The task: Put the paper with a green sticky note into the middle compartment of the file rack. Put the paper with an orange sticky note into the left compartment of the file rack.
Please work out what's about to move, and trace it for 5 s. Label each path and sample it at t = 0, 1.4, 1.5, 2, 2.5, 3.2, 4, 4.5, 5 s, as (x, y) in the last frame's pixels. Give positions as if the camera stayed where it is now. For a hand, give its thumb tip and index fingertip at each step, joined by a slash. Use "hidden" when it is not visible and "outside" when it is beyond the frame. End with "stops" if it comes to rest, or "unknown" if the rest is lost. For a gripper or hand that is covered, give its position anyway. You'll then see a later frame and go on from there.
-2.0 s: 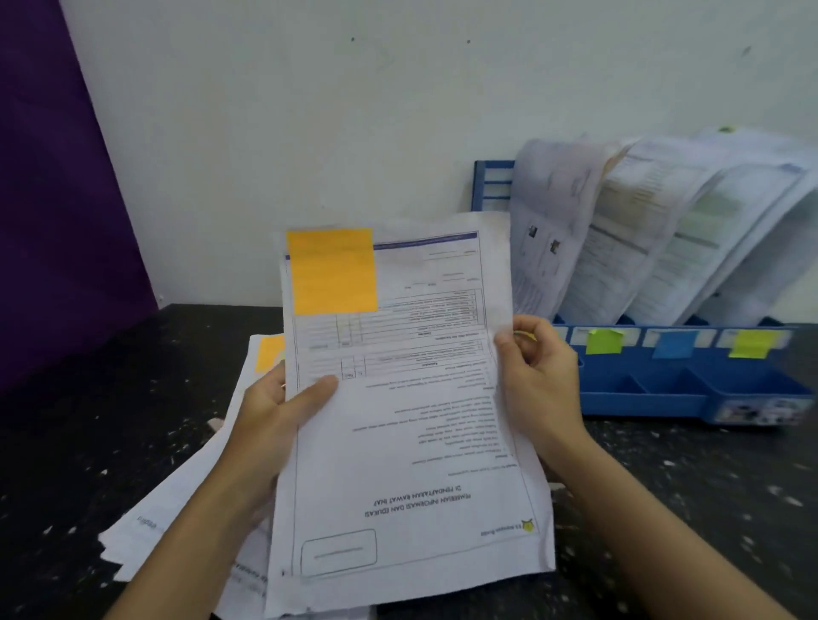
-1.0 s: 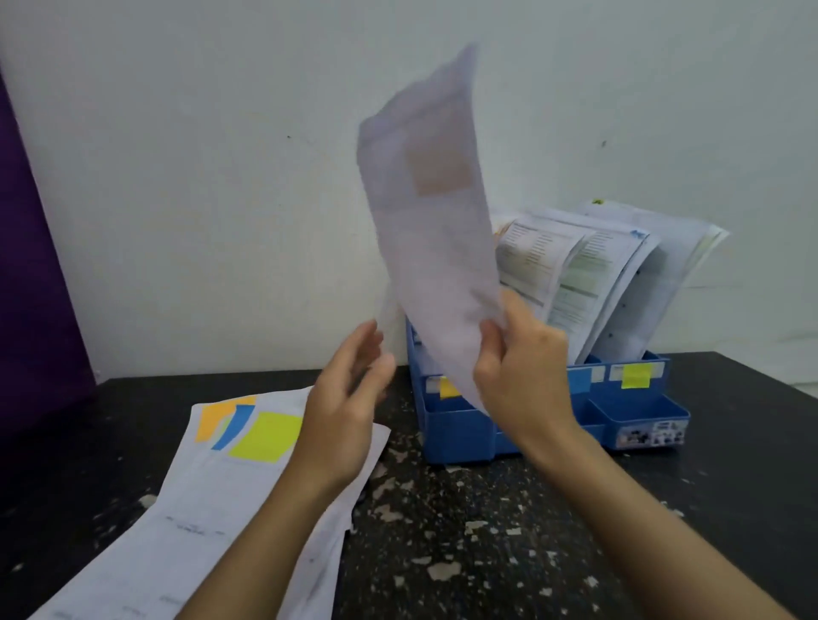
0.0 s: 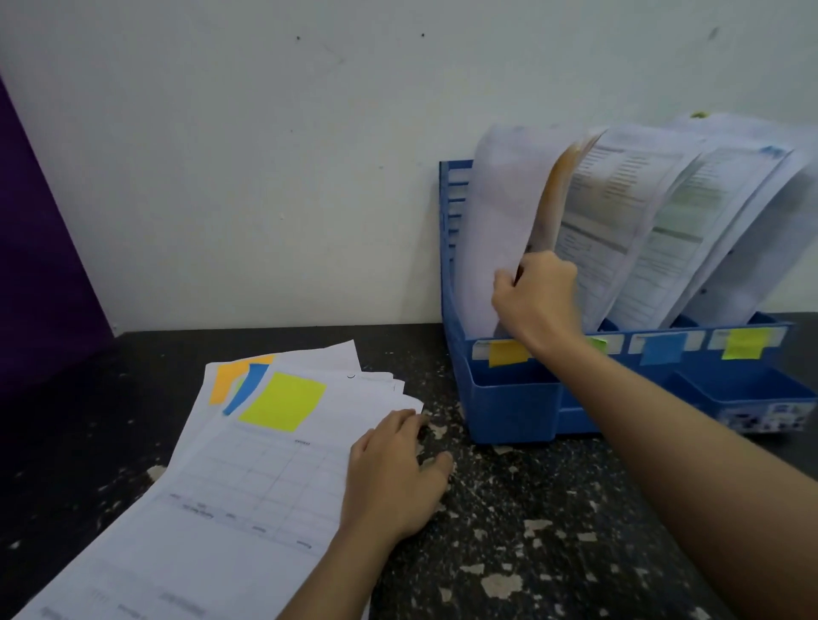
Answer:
paper with yellow-green sticky note: (224, 511) (284, 529) (292, 515) (293, 491) (285, 461) (484, 329) outside outside outside
left hand: (448, 434)/(431, 396) (225, 428)/(223, 410) (226, 425)/(217, 403) (220, 393)/(231, 392) (189, 374)/(194, 361) (391, 380)/(383, 336) (691, 193)/(721, 161) (696, 369)/(684, 278) (605, 438)/(605, 335)
right hand: (506, 265)/(513, 286) (396, 404)/(392, 384) (399, 393)/(388, 387) (411, 387)/(403, 379) (383, 415)/(372, 379) (584, 279)/(573, 239) (791, 330)/(744, 238) outside outside

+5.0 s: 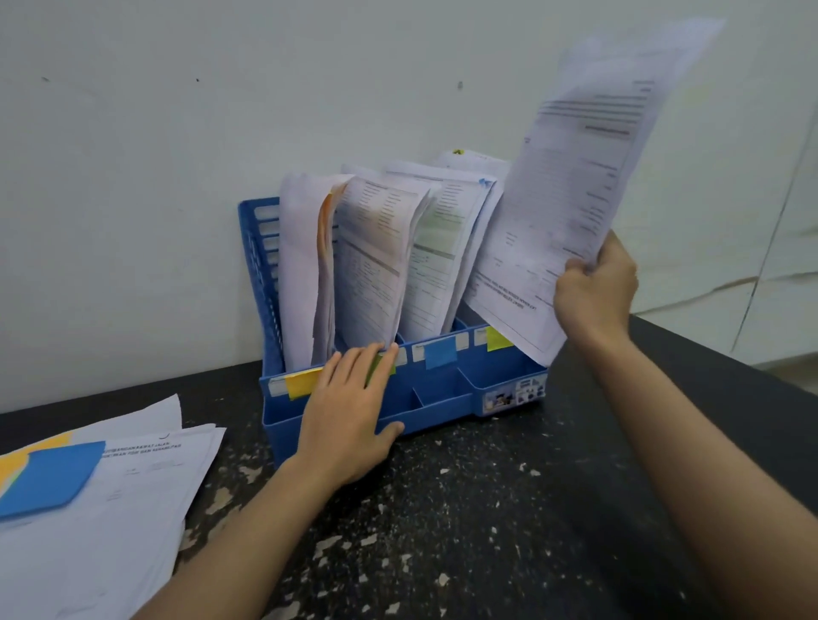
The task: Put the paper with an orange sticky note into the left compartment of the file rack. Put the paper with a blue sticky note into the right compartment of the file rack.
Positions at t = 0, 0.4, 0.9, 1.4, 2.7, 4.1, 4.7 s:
paper with yellow-green sticky note: (569, 198) (542, 169) (591, 143) (507, 224) (503, 241) stops
paper with blue sticky note: (83, 543) (83, 543) (83, 543) (83, 543) (83, 543) (144, 547) (256, 462)
left hand: (401, 441)/(390, 351) (393, 438)/(385, 352) (394, 434)/(385, 350) (393, 438)/(383, 353) (211, 441)/(205, 385) outside (20, 422)/(28, 445)
right hand: (582, 262)/(566, 230) (550, 234)/(557, 192) (541, 228)/(575, 200) (504, 282)/(518, 255) (250, 394)/(233, 395) (165, 446)/(156, 426) (271, 358)/(254, 328)

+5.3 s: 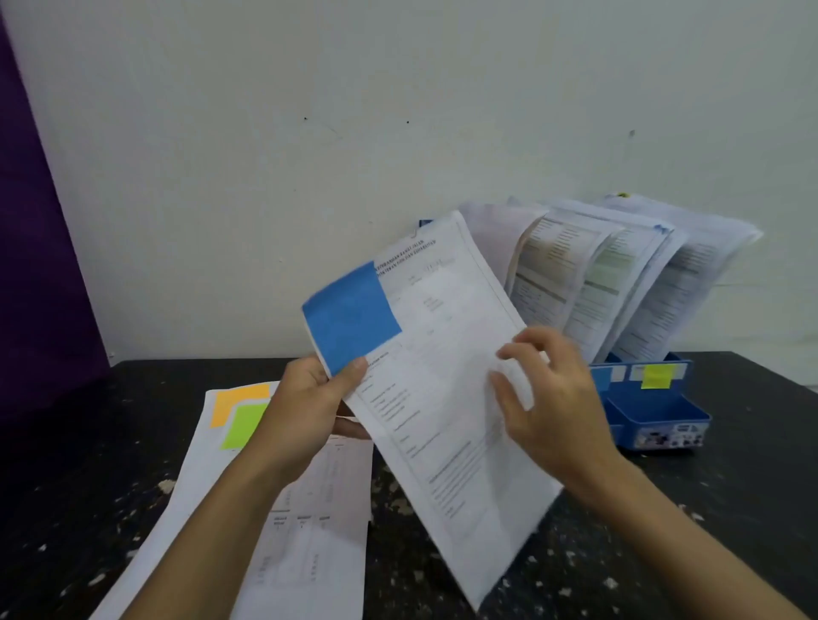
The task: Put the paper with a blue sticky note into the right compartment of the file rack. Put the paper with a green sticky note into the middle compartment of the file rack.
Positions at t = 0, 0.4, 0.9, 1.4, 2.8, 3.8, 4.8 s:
paper with blue sticky note: (435, 390) (461, 312) (666, 238) (767, 256) (695, 275) (581, 253) (606, 272)
left hand: (362, 355)/(380, 361) (424, 320)/(423, 297) (513, 379)/(497, 321) (540, 425)/(525, 357) (579, 389)/(544, 353) (576, 352)/(559, 298) (575, 352)/(563, 302)
right hand: (490, 372)/(497, 354) (468, 426)/(468, 359) (693, 318)/(677, 283) (772, 342)/(773, 307) (712, 329)/(711, 331) (593, 313)/(592, 292) (625, 275)/(630, 281)

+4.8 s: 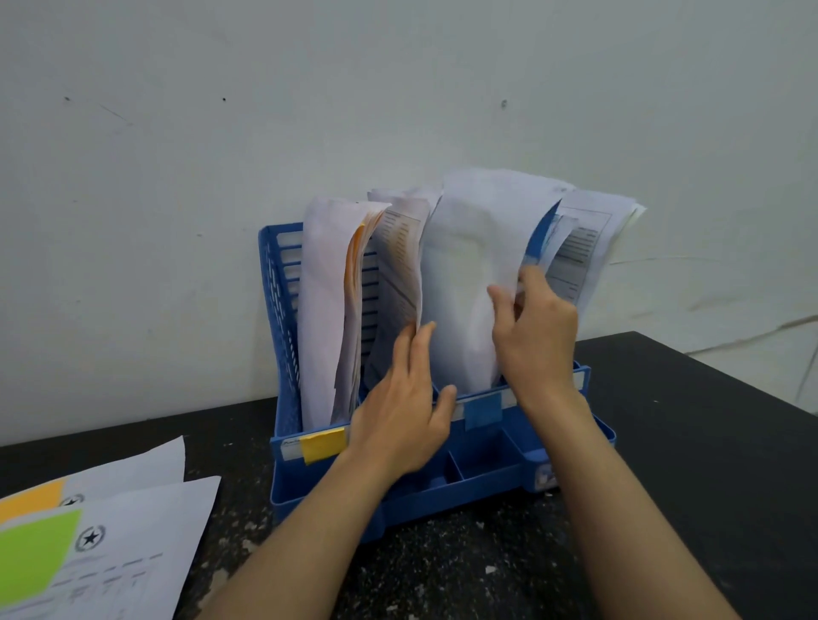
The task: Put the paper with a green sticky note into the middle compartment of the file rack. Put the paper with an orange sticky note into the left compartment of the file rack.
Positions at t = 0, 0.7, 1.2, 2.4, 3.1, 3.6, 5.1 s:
paper with blue sticky note: (476, 275) (483, 285) (480, 286) (484, 305) stops
paper with green sticky note: (96, 569) (96, 569) (96, 569) (96, 569) outside (229, 536) (342, 291)
left hand: (454, 381)/(434, 318) (454, 381)/(440, 321) (454, 382)/(440, 322) (128, 586)/(134, 500) outside outside (329, 588)/(206, 354)
right hand: (498, 276)/(507, 283) (452, 333)/(513, 321) (490, 356)/(509, 345) (241, 477)/(223, 474) (152, 576)/(186, 570) (207, 506)/(193, 482) (393, 512)/(345, 410)

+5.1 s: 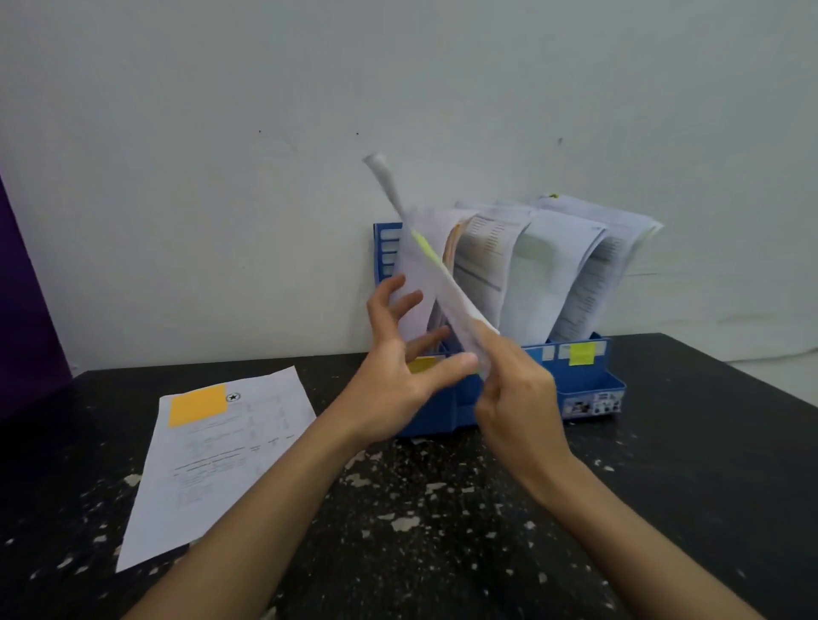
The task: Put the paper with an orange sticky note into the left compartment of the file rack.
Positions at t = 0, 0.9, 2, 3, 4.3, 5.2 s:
paper with green sticky note: (437, 268) (500, 278) (479, 276) (483, 248) (462, 267) (490, 278)
left hand: (477, 357)/(420, 270) (449, 387)/(428, 319) (445, 396)/(425, 336) (446, 392)/(425, 331) (447, 393)/(423, 332) (435, 383)/(419, 333)
right hand: (486, 368)/(467, 312) (537, 297)/(514, 253) (466, 325)/(452, 316) (446, 300)/(446, 299) (468, 330)/(475, 275) (465, 323)/(463, 308)

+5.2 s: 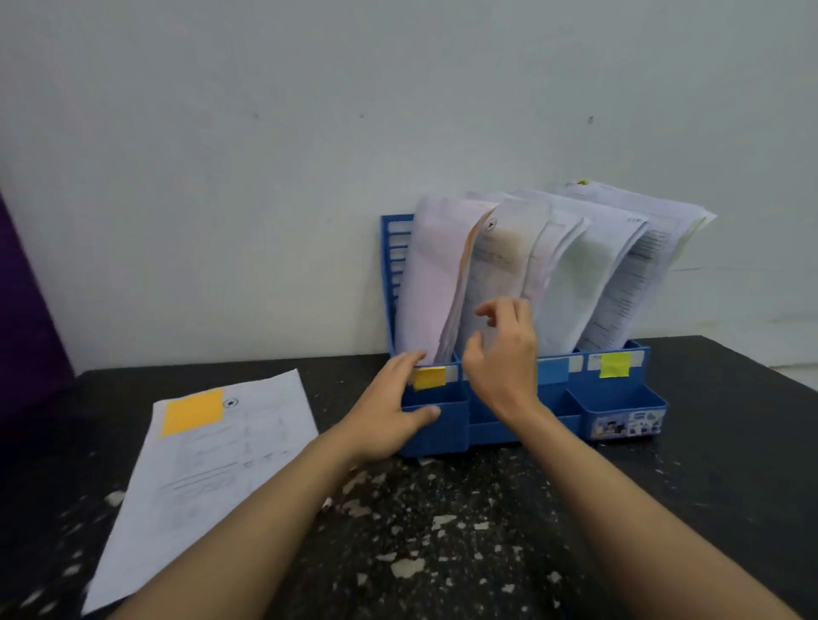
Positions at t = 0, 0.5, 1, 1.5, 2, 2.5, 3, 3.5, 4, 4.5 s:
emblem paper with orange sticky note: (211, 473) (211, 473) (246, 485) (249, 507) (228, 480) (263, 354) (337, 194) (431, 213) (408, 213) (441, 266)
left hand: (444, 400)/(427, 341) (206, 444)/(212, 423) (174, 482)/(175, 454) (180, 493)/(191, 472) (184, 474)/(166, 430) (216, 359)/(215, 311) (298, 198)/(310, 131) (415, 264)/(402, 213) (393, 262)/(387, 207) (465, 333)/(454, 281)
right hand: (479, 331)/(477, 313) (317, 424)/(306, 417) (313, 437)/(321, 448) (316, 451)/(357, 403) (280, 410)/(300, 364) (382, 298)/(407, 267) (425, 305)/(452, 260) (446, 296)/(455, 258) (459, 305)/(457, 261) (463, 288)/(458, 274)

